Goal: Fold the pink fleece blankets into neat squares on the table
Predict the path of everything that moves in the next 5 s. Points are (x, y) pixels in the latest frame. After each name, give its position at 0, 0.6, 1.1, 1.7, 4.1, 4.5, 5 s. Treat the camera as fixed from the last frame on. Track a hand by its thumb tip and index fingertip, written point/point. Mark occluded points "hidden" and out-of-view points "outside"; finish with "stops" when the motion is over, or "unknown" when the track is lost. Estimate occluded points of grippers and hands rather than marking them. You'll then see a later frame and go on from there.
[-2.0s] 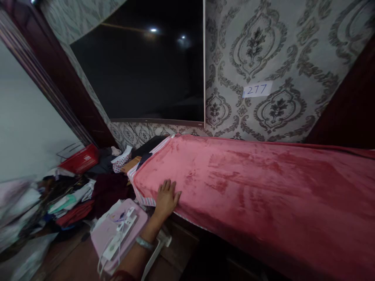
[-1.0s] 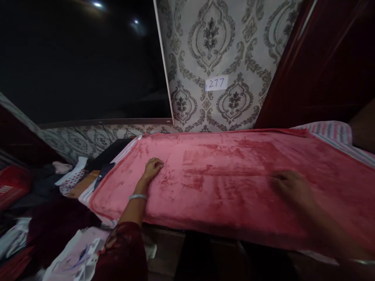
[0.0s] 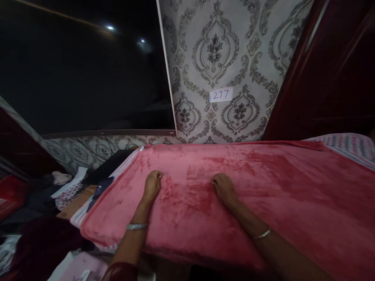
pink fleece blanket: (252, 195) (250, 194) (237, 193) (236, 193) (232, 203) (249, 208) (280, 208)
left hand: (159, 176)/(161, 178) (159, 176)/(162, 177) (157, 179)/(161, 180) (136, 181)/(139, 182) (122, 154)/(115, 162) (135, 156)/(132, 160) (174, 184)/(171, 186)
right hand: (213, 181)/(211, 184) (186, 189)/(186, 179) (189, 184)/(188, 187) (188, 184)/(187, 187) (264, 177)/(257, 176) (308, 161)/(299, 160) (366, 174)/(355, 172)

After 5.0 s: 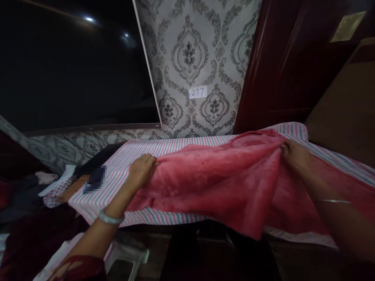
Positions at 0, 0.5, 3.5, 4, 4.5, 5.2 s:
left hand: (156, 162)/(154, 165) (171, 203)/(172, 201) (137, 191)/(137, 190) (129, 187)/(127, 183) (132, 180)/(132, 178) (134, 177)/(133, 174)
right hand: (282, 146)/(279, 146) (278, 170)/(272, 168) (279, 170)/(278, 167) unknown

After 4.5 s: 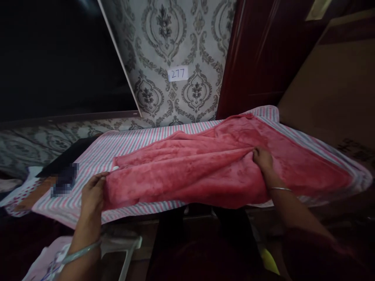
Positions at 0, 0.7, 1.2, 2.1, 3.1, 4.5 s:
pink fleece blanket: (220, 165) (216, 165) (217, 165) (217, 166) (213, 168) (221, 138)
left hand: (107, 178)/(107, 175) (109, 174)/(108, 171) (116, 174)/(117, 170) (104, 176)/(103, 173) (78, 160)/(80, 157) (44, 94)/(50, 101)

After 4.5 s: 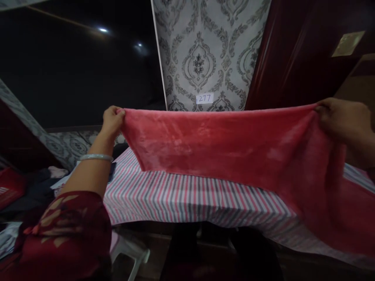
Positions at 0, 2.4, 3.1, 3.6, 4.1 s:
pink fleece blanket: (246, 152) (246, 152) (216, 169) (210, 165) (208, 170)
left hand: (125, 110)/(124, 114) (101, 99)/(103, 93) (128, 135)/(129, 133) (136, 137)/(136, 137) (142, 146)/(140, 148)

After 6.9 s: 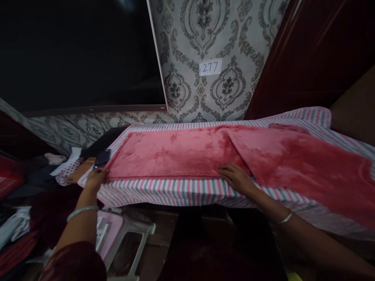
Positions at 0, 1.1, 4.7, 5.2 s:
pink fleece blanket: (231, 155) (225, 150) (207, 148) (199, 145)
right hand: (222, 175)/(215, 172) (205, 180)/(201, 166) (306, 147)/(305, 136) (223, 153)/(218, 138)

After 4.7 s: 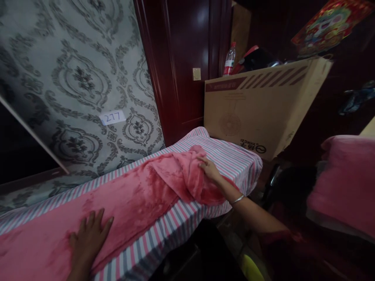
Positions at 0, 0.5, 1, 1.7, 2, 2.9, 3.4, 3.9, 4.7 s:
pink fleece blanket: (138, 199) (111, 213) (118, 215) (120, 217) (124, 214) (123, 210) (118, 214) (115, 213) (113, 219)
right hand: (199, 163)/(196, 155) (137, 208)/(129, 193) (143, 244)/(130, 223) (211, 203)/(209, 201) (227, 197)/(229, 201) (219, 213)/(216, 217) (209, 217)/(205, 219) (209, 236)/(206, 239) (210, 241)/(214, 228)

